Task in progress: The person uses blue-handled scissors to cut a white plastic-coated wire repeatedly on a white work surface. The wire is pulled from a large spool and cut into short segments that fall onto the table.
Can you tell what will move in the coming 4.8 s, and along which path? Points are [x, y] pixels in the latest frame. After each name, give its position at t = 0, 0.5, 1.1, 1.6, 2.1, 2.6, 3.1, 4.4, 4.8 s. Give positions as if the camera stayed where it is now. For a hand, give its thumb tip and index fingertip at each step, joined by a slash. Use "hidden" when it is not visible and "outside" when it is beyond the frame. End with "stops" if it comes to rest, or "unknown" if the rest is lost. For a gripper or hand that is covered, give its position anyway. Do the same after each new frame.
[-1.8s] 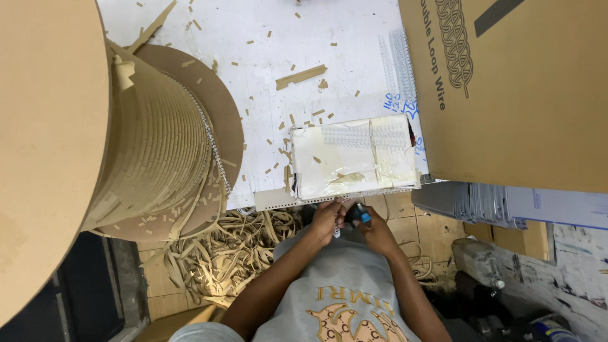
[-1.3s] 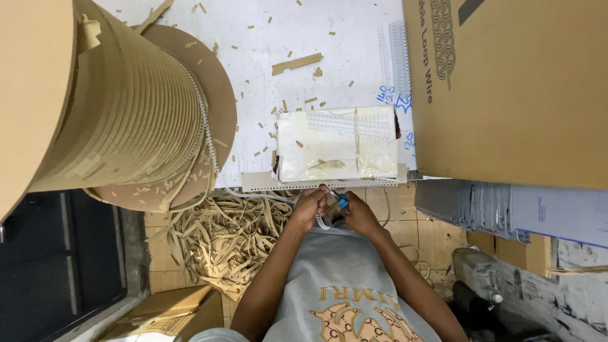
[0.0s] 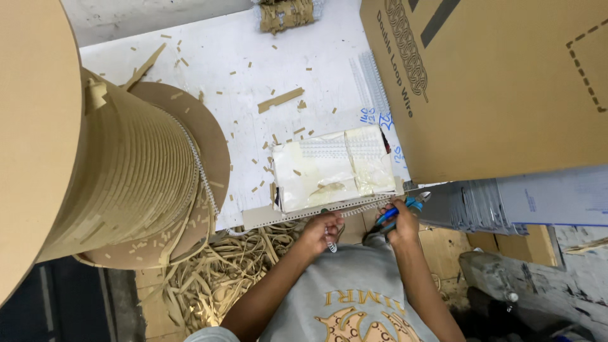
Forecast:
blue-handled wire cutters: [407, 204] [401, 180] [360, 222] [353, 225] [409, 201] [398, 200] [395, 203] [341, 217] [345, 224]
short white wire segment: [366, 206] [340, 178] [339, 154] hidden hidden hidden hidden hidden hidden
left hand: [339, 214]/[339, 212] [306, 171]/[307, 157] [349, 197]/[363, 209] [337, 192]/[360, 213] [333, 238]/[334, 242] [327, 228]/[328, 237] [323, 222]/[324, 233] [326, 212]/[328, 215] [331, 203]/[330, 211]
right hand: [392, 194]/[390, 202] [391, 173]/[379, 169] [343, 233]/[346, 228] [337, 236]/[342, 231] [398, 190]/[396, 194] [385, 193]/[388, 196] [380, 194]/[383, 198] [342, 227]/[343, 219] [338, 231]/[348, 238]

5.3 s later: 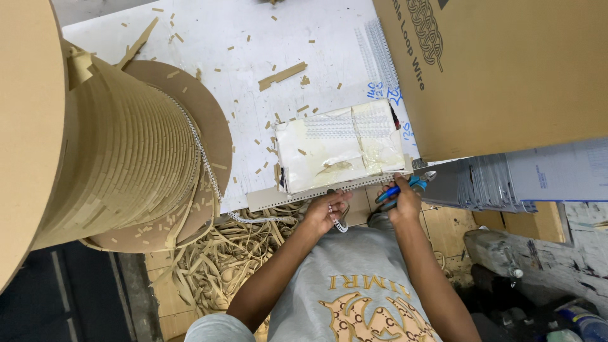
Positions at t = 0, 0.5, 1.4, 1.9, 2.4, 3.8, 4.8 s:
blue-handled wire cutters: [409, 184] [413, 165] [406, 188] [415, 181] [361, 208] [410, 187] [408, 153]
long white double-loop wire strand: [255, 220] [246, 217] [252, 217] [243, 217] [241, 216] [254, 219] [250, 217]
short white wire segment: [371, 182] [353, 155] [348, 138] hidden hidden hidden hidden
short white wire segment: hidden hidden hidden hidden hidden [370, 183] [353, 135]
left hand: [339, 193]/[343, 193] [315, 157]/[315, 140] [358, 210]/[359, 220] [334, 197]/[332, 212] [333, 191]/[342, 202] [337, 189]/[339, 190] [314, 145]/[315, 131]
right hand: [396, 173]/[395, 181] [401, 158]/[392, 157] [384, 185]/[389, 185] [395, 172]/[404, 176] [355, 218]/[352, 211] [403, 173]/[395, 181] [394, 148]/[396, 135]

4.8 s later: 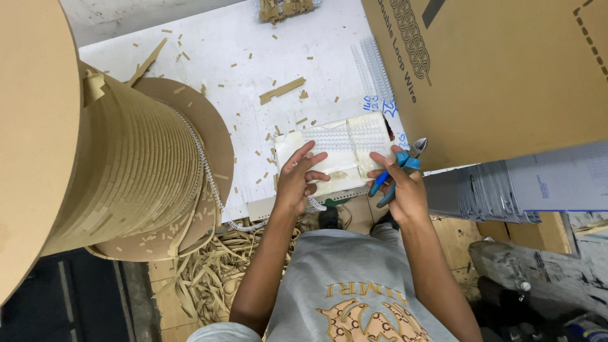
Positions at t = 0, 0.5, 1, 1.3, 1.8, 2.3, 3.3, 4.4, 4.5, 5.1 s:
blue-handled wire cutters: [402, 165] [371, 214] [407, 191] [405, 193] [344, 214] [346, 217] [405, 194] [403, 166] [403, 166] [407, 195]
short white wire segment: hidden hidden hidden hidden hidden [372, 191] [368, 194] [351, 157] stops
left hand: [311, 158]/[312, 145] [359, 196]/[364, 217] [333, 216]/[334, 225] [329, 201]/[334, 218] [328, 201]/[336, 210] [337, 195]/[343, 208] [336, 201]/[338, 201] [313, 164]/[315, 149] [320, 166]/[326, 156] [352, 220]/[350, 224]
right hand: [388, 160]/[391, 148] [349, 217]/[354, 219] [388, 185]/[394, 188] [389, 186]/[392, 193] [346, 226]/[346, 213] [340, 223]/[346, 228] [393, 182]/[392, 190] [395, 155]/[381, 156] [391, 159]/[379, 159] [386, 189]/[390, 192]

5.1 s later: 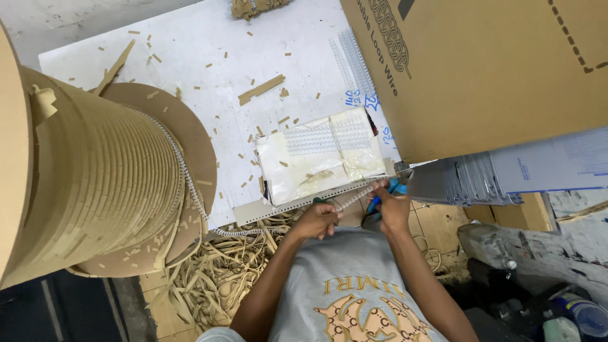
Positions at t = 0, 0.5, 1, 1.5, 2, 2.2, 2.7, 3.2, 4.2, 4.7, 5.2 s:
blue-handled wire cutters: [393, 187] [398, 183] [347, 211] [333, 210] [364, 203] [392, 190] [400, 190] [389, 184] [376, 197] [392, 185] [385, 196]
short white wire segment: hidden hidden hidden hidden [355, 187] [355, 187] [358, 200] [334, 166] [333, 152] hidden hidden
left hand: [341, 216]/[339, 221] [319, 206]/[319, 219] [315, 200]/[322, 208] [317, 196]/[321, 208] [324, 196]/[325, 201] [324, 196]/[327, 199] [328, 208]/[333, 206] [302, 177]/[305, 170] [345, 206]/[350, 211] [319, 213]/[320, 222] [318, 201]/[327, 209]
right hand: [373, 183]/[377, 185] [379, 177]/[385, 179] [342, 219]/[342, 211] [326, 219]/[331, 218] [349, 199]/[352, 208] [383, 177]/[378, 187] [386, 180]/[387, 187] [373, 179]/[365, 171] [355, 195]/[360, 196] [376, 177]/[381, 183] [370, 191]/[369, 198]

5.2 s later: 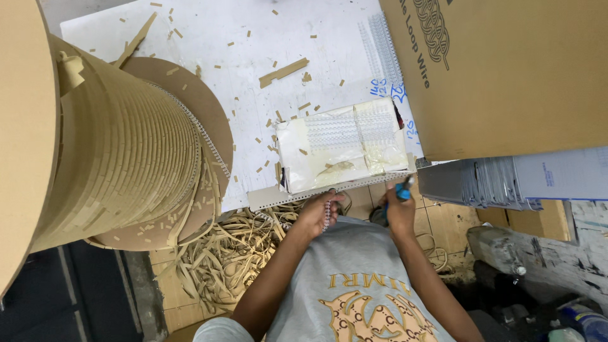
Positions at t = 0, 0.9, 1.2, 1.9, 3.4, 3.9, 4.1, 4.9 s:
blue-handled wire cutters: [403, 192] [346, 201] [350, 207] [422, 190] [354, 209] [359, 216] [355, 219] [379, 218]
long white double-loop wire strand: [266, 217] [265, 217] [266, 219] [267, 226] [242, 225] [232, 191] [228, 219] [213, 319]
short white wire segment: hidden hidden [374, 182] [375, 196] [350, 150] hidden hidden hidden
left hand: [333, 192]/[342, 200] [334, 192]/[336, 196] [340, 185]/[340, 191] [349, 205]/[353, 199] [268, 251]/[278, 251] [185, 196]/[228, 177] [32, 15]/[32, 13] [346, 220]/[334, 222]
right hand: [388, 186]/[387, 193] [342, 209]/[348, 215] [343, 211]/[352, 219] [405, 179]/[405, 186] [335, 224]/[333, 217] [345, 223]/[342, 224] [343, 228]/[339, 228] [355, 228]/[354, 228]

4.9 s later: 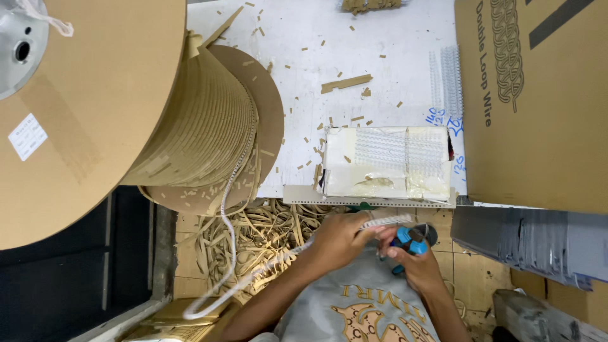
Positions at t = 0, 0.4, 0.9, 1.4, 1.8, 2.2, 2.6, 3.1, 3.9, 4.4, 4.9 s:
blue-handled wire cutters: [411, 241] [433, 227] [447, 218] [455, 223] [393, 230] [378, 219] [383, 225] [457, 219] [455, 205] [418, 217] [458, 216]
long white double-loop wire strand: [237, 285] [271, 214] [267, 216] [266, 209] [262, 208] [261, 207] [263, 210] [262, 210] [264, 208] stops
short white wire segment: hidden hidden hidden hidden hidden hidden [414, 204] [414, 208] [399, 177] [397, 168] hidden
left hand: [380, 233]/[367, 231] [386, 247]/[378, 258] [370, 215]/[364, 228] [369, 205]/[366, 220] [368, 207]/[371, 214] [370, 206]/[372, 215] [380, 205]/[373, 213] [379, 207]/[374, 210] [363, 180]/[369, 171] [382, 191]/[394, 204] [382, 231]/[378, 237]
right hand: [385, 245]/[383, 244] [420, 219]/[421, 225] [431, 204]/[434, 212] [444, 206]/[441, 215] [381, 236]/[382, 234] [372, 226]/[375, 231] [374, 228]/[382, 238] [451, 205]/[443, 213] [444, 194]/[434, 190] [393, 221]/[394, 213] [435, 206]/[442, 208]

